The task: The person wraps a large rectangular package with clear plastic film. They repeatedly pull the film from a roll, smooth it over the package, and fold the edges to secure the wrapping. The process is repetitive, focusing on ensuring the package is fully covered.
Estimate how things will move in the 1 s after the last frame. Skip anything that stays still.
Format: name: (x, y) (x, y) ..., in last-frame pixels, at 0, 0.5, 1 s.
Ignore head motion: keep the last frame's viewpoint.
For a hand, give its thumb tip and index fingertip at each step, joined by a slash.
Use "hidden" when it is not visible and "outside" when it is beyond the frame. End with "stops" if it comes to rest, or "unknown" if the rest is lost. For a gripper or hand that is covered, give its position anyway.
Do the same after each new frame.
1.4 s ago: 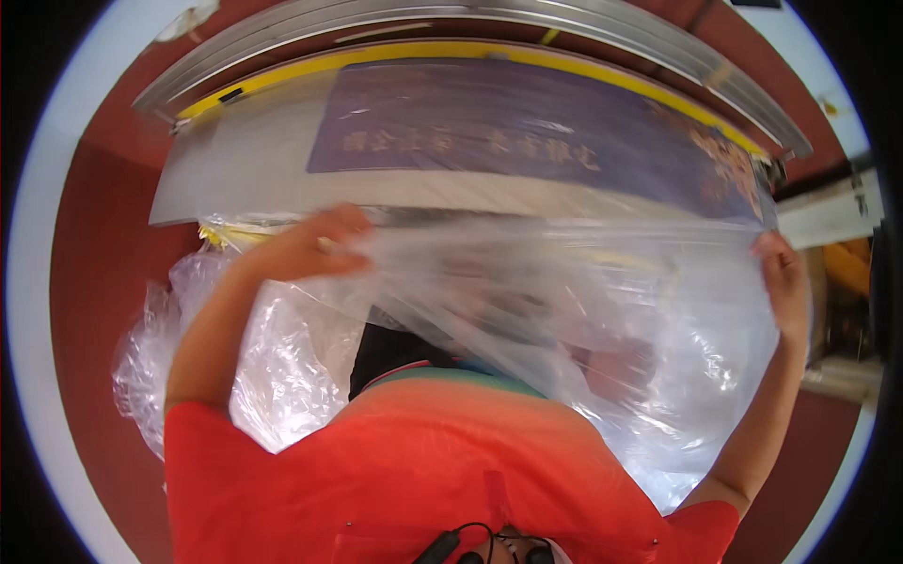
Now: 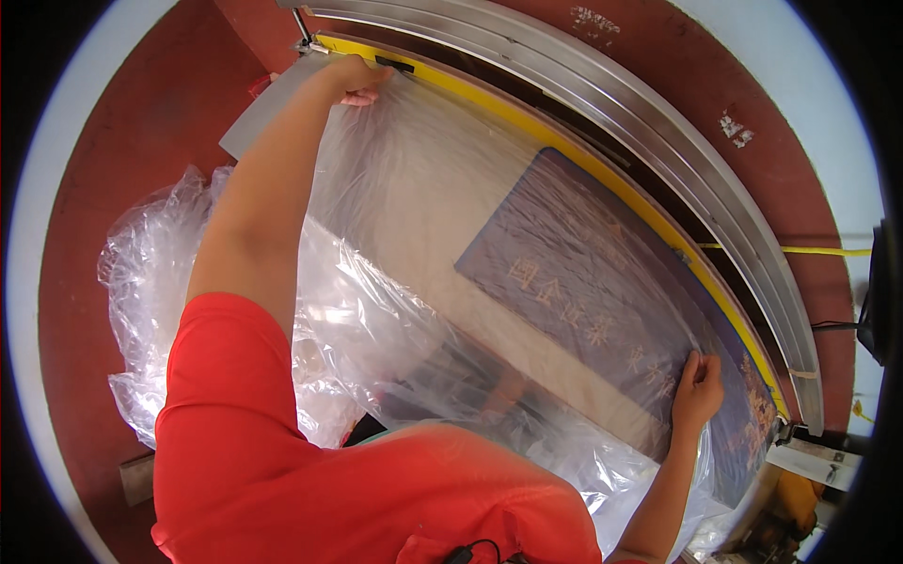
clear plastic film sheet: (473, 289) (561, 373) (585, 394)
left hand: (388, 79)/(380, 86) (297, 89)/(287, 83) (283, 86)/(276, 86)
right hand: (698, 354)/(699, 369) (679, 539)/(679, 531) (714, 444)/(743, 435)

